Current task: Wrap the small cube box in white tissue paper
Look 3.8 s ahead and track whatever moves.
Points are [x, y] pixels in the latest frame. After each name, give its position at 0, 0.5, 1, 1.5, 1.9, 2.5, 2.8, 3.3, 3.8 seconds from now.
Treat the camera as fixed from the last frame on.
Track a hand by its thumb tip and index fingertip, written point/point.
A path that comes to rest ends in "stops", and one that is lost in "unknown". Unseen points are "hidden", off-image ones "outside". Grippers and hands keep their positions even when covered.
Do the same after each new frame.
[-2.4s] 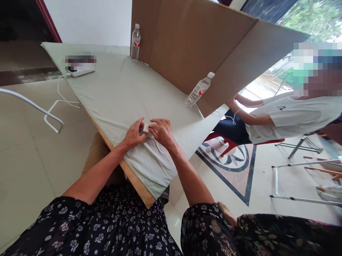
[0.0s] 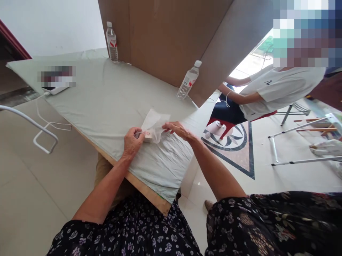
small cube box with red print: [148, 136] [149, 131] [149, 131] [149, 132] [180, 126] [182, 125] [181, 124] [154, 127] [147, 131]
white tissue paper: [154, 125] [151, 125] [149, 124] [148, 129] stops
left hand: [142, 133]/[141, 131] [128, 128]/[129, 126] [142, 121]/[142, 121] [142, 147]/[139, 135] [143, 147]/[138, 137] [145, 145]/[141, 130] [144, 145]/[139, 128] stops
right hand: [165, 124]/[162, 130] [167, 122]/[164, 122] [159, 137]/[152, 134] [150, 138]/[148, 125] [178, 127]/[181, 119] [150, 133]/[148, 127] [177, 127]/[181, 118] [151, 132]/[151, 119] [148, 137]/[143, 125]

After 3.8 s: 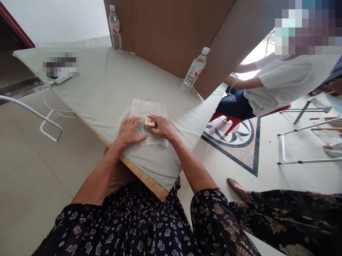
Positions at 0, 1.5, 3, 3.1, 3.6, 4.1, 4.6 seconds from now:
small cube box with red print: [150, 123] [150, 125] [151, 128] stops
white tissue paper: [148, 122] [148, 122] [150, 118] [150, 117] [151, 117] [147, 118] [152, 116]
left hand: [144, 136]/[141, 118] [145, 131]/[144, 121] [149, 124]/[145, 126] [149, 124]/[146, 125] [141, 126]/[139, 119] [134, 124]/[127, 121] [139, 123]/[137, 125]
right hand: [150, 129]/[146, 117] [153, 131]/[152, 133] [152, 122]/[152, 124] [155, 121]/[154, 122] [150, 130]/[146, 129] [146, 129]/[146, 129] [146, 127]/[143, 119]

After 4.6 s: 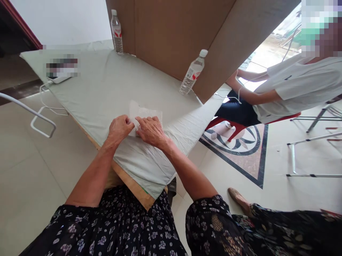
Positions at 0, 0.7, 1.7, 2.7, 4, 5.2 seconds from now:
white tissue paper: [144, 117] [151, 122] [147, 118] [145, 118] [141, 124] [142, 126]
left hand: [131, 124]/[129, 126] [142, 127]/[143, 127] [143, 129]/[146, 128] [143, 129]/[146, 124] [139, 131]/[142, 123] [143, 129]/[145, 121]
right hand: [138, 129]/[135, 120] [162, 128]/[164, 122] [144, 123]/[150, 113] [141, 117]/[145, 116] [143, 121]/[144, 127] [143, 131]/[149, 113]

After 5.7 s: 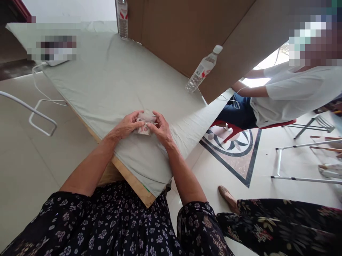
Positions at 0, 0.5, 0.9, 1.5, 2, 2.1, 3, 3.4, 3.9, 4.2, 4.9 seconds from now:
small cube box with red print: [144, 128] [144, 127] [144, 126] [144, 124] [145, 121] [145, 121] [146, 122] [147, 123] [148, 122] stops
left hand: [146, 122]/[146, 112] [146, 124]/[146, 114] [146, 120]/[148, 118] [141, 125]/[141, 111] [138, 126]/[137, 106] [138, 127]/[137, 107] [140, 127]/[143, 117] [139, 128]/[144, 116] [144, 125]/[146, 116] [144, 124]/[145, 115] [145, 124]/[145, 110]
right hand: [146, 123]/[151, 111] [146, 117]/[148, 110] [146, 120]/[144, 121] [142, 133]/[148, 109] [147, 127]/[156, 109] [150, 125]/[160, 108] [146, 129]/[148, 116] [152, 111]/[153, 113] [148, 110]/[149, 113] [147, 111]/[149, 114] [150, 116]/[146, 116]

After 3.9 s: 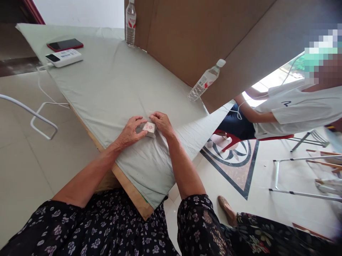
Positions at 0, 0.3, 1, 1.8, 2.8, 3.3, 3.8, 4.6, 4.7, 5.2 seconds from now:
white tissue paper: [149, 128] [149, 128] [149, 127] [146, 129] [147, 129] [148, 128] [152, 119] [154, 122] stops
left hand: [145, 131]/[147, 122] [146, 131]/[147, 121] [147, 130]/[147, 116] [145, 129]/[147, 123] [142, 129]/[143, 121] [146, 129]/[144, 123] [147, 129]/[142, 122] [148, 131]/[145, 125] [147, 130]/[144, 125] [127, 119]/[127, 116]
right hand: [150, 116]/[151, 119] [149, 117]/[151, 120] [152, 122]/[148, 122] [149, 130]/[145, 127] [149, 128]/[147, 125] [151, 118]/[148, 119] [161, 92]/[158, 95] [156, 121]/[156, 126] [160, 124]/[158, 127] [169, 122]/[166, 121]

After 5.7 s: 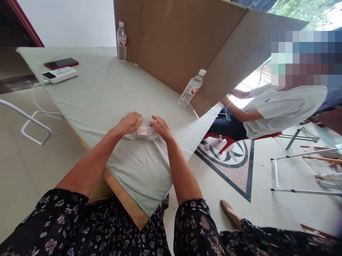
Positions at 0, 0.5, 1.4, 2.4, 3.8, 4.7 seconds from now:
left hand: [142, 120]/[141, 124] [131, 132]/[133, 120] [137, 150]/[137, 132] [135, 146]/[133, 129] [134, 146]/[133, 127] [138, 136]/[136, 134]
right hand: [150, 120]/[147, 117] [153, 130]/[148, 128] [175, 135]/[181, 127] [155, 138]/[156, 133] [143, 140]/[142, 126] [146, 133]/[146, 134]

